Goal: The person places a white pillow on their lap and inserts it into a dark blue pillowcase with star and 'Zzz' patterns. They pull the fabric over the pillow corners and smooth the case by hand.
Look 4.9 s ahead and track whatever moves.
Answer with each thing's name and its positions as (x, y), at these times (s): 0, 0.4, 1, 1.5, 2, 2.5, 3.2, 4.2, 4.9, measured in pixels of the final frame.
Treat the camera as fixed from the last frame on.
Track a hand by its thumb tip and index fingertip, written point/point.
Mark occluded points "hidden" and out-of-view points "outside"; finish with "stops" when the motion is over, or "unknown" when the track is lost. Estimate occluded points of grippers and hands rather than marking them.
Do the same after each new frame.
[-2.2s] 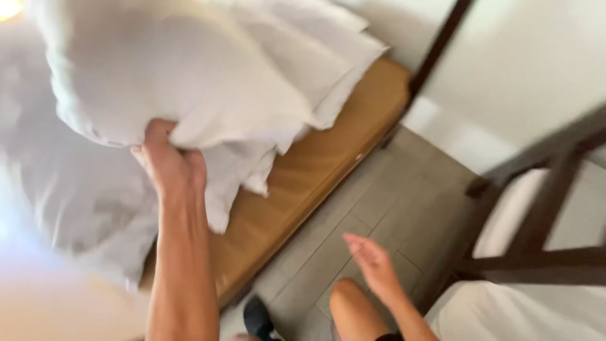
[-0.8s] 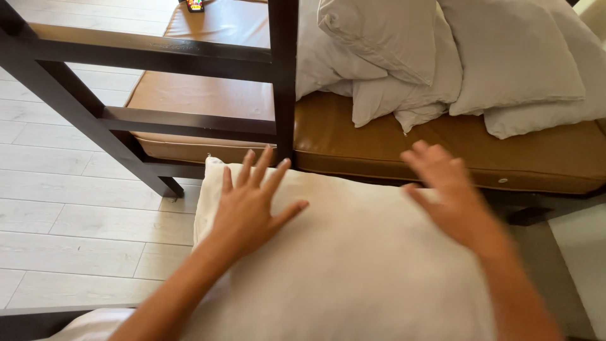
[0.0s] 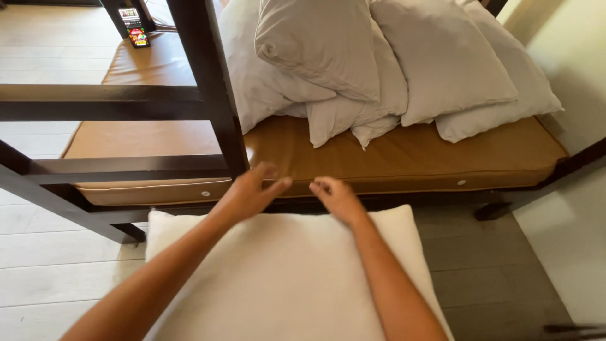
white zippered pillowcase: (322, 45) (322, 45) (354, 87) (284, 156) (271, 153) (260, 149) (259, 151) (285, 136) (289, 184)
left hand: (289, 183)/(276, 170) (301, 57)/(262, 69) (284, 99)/(279, 92) (219, 192)/(186, 188) (225, 196)/(175, 183) (313, 263)/(302, 254) (306, 261)/(320, 261) (317, 258)/(316, 246) (329, 279)/(320, 271)
right hand: (310, 185)/(315, 180) (329, 181)/(328, 181) (417, 163)/(405, 150) (324, 242)/(335, 255) (320, 222)/(325, 217) (306, 251)/(302, 226) (298, 250)/(294, 223) (321, 254)/(322, 249) (325, 267)/(327, 265)

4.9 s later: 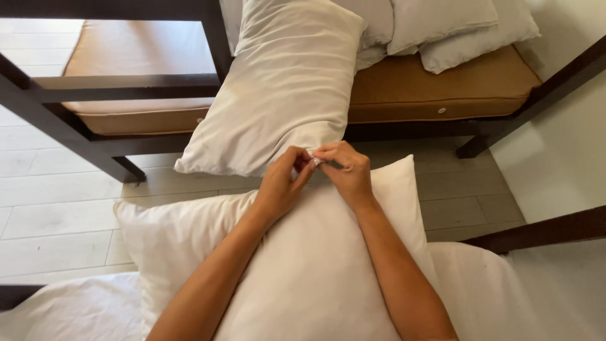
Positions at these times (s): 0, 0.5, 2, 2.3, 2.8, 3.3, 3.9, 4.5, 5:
white zippered pillowcase: (284, 90) (302, 107) (283, 143) (281, 144) (279, 140) (288, 136) (295, 143) (309, 142) (315, 143)
navy pillow with star and Zzz pattern: hidden hidden hidden hidden hidden (335, 197) (366, 199) (397, 202) (397, 205)
left hand: (316, 166)/(308, 161) (305, 186)/(305, 167) (338, 201)/(328, 207) (325, 197)/(315, 202) (321, 198)/(315, 200) (315, 192)/(310, 194) (308, 195)/(302, 197) (317, 200)/(307, 205) (318, 197)/(308, 202)
right hand: (312, 162)/(314, 157) (369, 198)/(383, 199) (340, 200)/(339, 192) (353, 195)/(354, 188) (339, 207)/(339, 196) (335, 204)/(329, 178) (359, 187)/(360, 180) (321, 199)/(322, 197) (313, 198)/(311, 189)

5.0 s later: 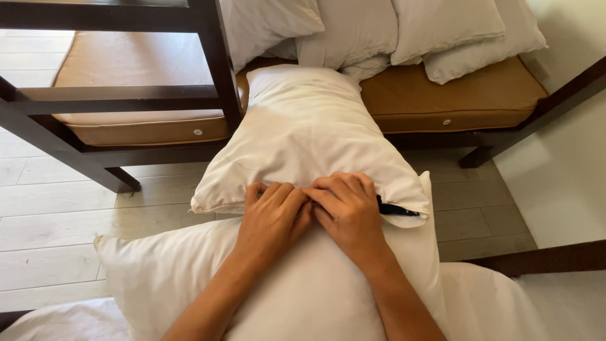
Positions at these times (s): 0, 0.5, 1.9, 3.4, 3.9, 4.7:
white zippered pillowcase: (308, 144) (308, 143) (317, 142) (329, 133) (312, 136) (284, 127)
navy pillow with star and Zzz pattern: (393, 208) (392, 211) (391, 210) (328, 196) (310, 191) (292, 175)
left hand: (311, 201)/(301, 206) (303, 195)/(293, 203) (283, 186)/(278, 194) (244, 170)/(264, 167) (222, 133)/(233, 152) (249, 161)/(247, 147)
right hand: (306, 201)/(304, 192) (305, 210)/(306, 181) (305, 194)/(305, 189) (272, 182)/(288, 163) (268, 204)/(262, 194) (379, 175)/(384, 171)

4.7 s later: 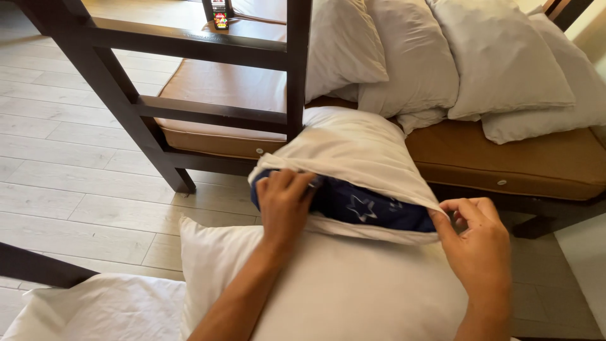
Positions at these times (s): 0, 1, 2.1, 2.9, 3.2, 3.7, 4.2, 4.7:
white zippered pillowcase: (348, 161) (362, 163) (363, 133) (354, 121) (351, 115) (345, 111) (352, 114) (348, 136)
navy pillow with star and Zzz pattern: (350, 204) (394, 233) (393, 191) (375, 179) (375, 174) (375, 168) (378, 171) (338, 194)
left hand: (314, 187)/(315, 174) (370, 254)/(367, 237) (305, 147)/(312, 136) (285, 123)/(284, 132) (304, 146)/(309, 143) (298, 135)/(307, 136) (299, 143)/(311, 144) (280, 124)/(284, 140)
right hand: (436, 215)/(441, 211) (505, 195)/(524, 185) (337, 167)/(343, 148) (327, 184)/(331, 156) (331, 170)/(335, 149) (338, 162)/(346, 138) (317, 175)/(326, 156) (297, 203)/(301, 195)

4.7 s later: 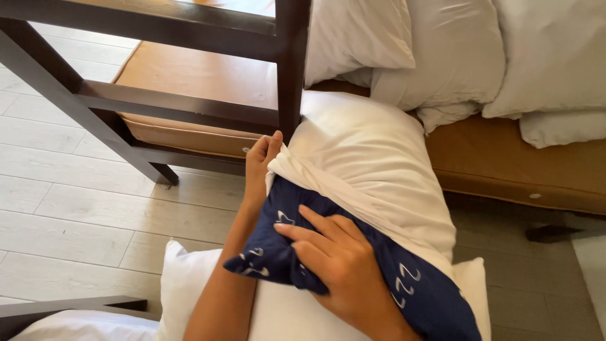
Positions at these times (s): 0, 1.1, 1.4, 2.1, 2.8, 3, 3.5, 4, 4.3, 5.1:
white zippered pillowcase: (365, 166) (389, 190) (394, 199) (378, 187) (397, 216) (392, 190) (421, 195) (422, 203) (400, 161) (414, 184)
navy pillow with star and Zzz pattern: (350, 260) (299, 243) (285, 248) (283, 261) (380, 316) (385, 309) (298, 248) (298, 280) (381, 301) (431, 314)
left hand: (276, 136)/(281, 156) (389, 264)/(382, 251) (374, 258)/(360, 250) (360, 260)/(349, 259) outside outside (334, 240)/(334, 258) (301, 229)/(293, 259) outside (313, 216)/(329, 212)
right hand: (294, 268)/(300, 259) (439, 249)/(424, 250) (456, 248)/(437, 258) (436, 229)/(427, 230) (459, 281)/(464, 261) (465, 229)/(469, 222) (416, 262)/(418, 234) (393, 258)/(394, 248) (474, 212)/(473, 202) (309, 331)/(312, 262)

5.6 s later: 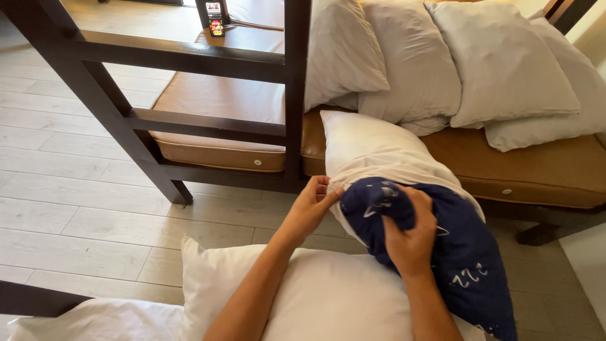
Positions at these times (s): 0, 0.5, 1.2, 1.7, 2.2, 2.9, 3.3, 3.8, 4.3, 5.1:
white zippered pillowcase: (383, 153) (377, 156) (375, 170) (371, 167) (360, 173) (357, 168) (358, 168) (351, 160) (349, 153) (362, 170)
navy pillow with star and Zzz pattern: (431, 246) (440, 253) (428, 260) (432, 256) (399, 260) (380, 260) (383, 258) (371, 244) (334, 231) (269, 220)
left hand: (339, 191)/(335, 183) (349, 200)/(342, 188) (336, 209)/(343, 218) (318, 207)/(332, 208) (314, 194)/(316, 186) (311, 182)/(306, 174) (351, 204)/(351, 184) (384, 267)/(382, 208) (395, 248)/(407, 217) (324, 200)/(310, 192)
right hand: (381, 214)/(391, 189) (418, 225)/(427, 212) (361, 254)/(355, 231) (385, 243)/(387, 219) (324, 274)/(317, 252) (317, 295)/(291, 280) (341, 324)/(324, 271) (428, 205)/(424, 195) (427, 191)/(416, 185) (381, 194)/(376, 197)

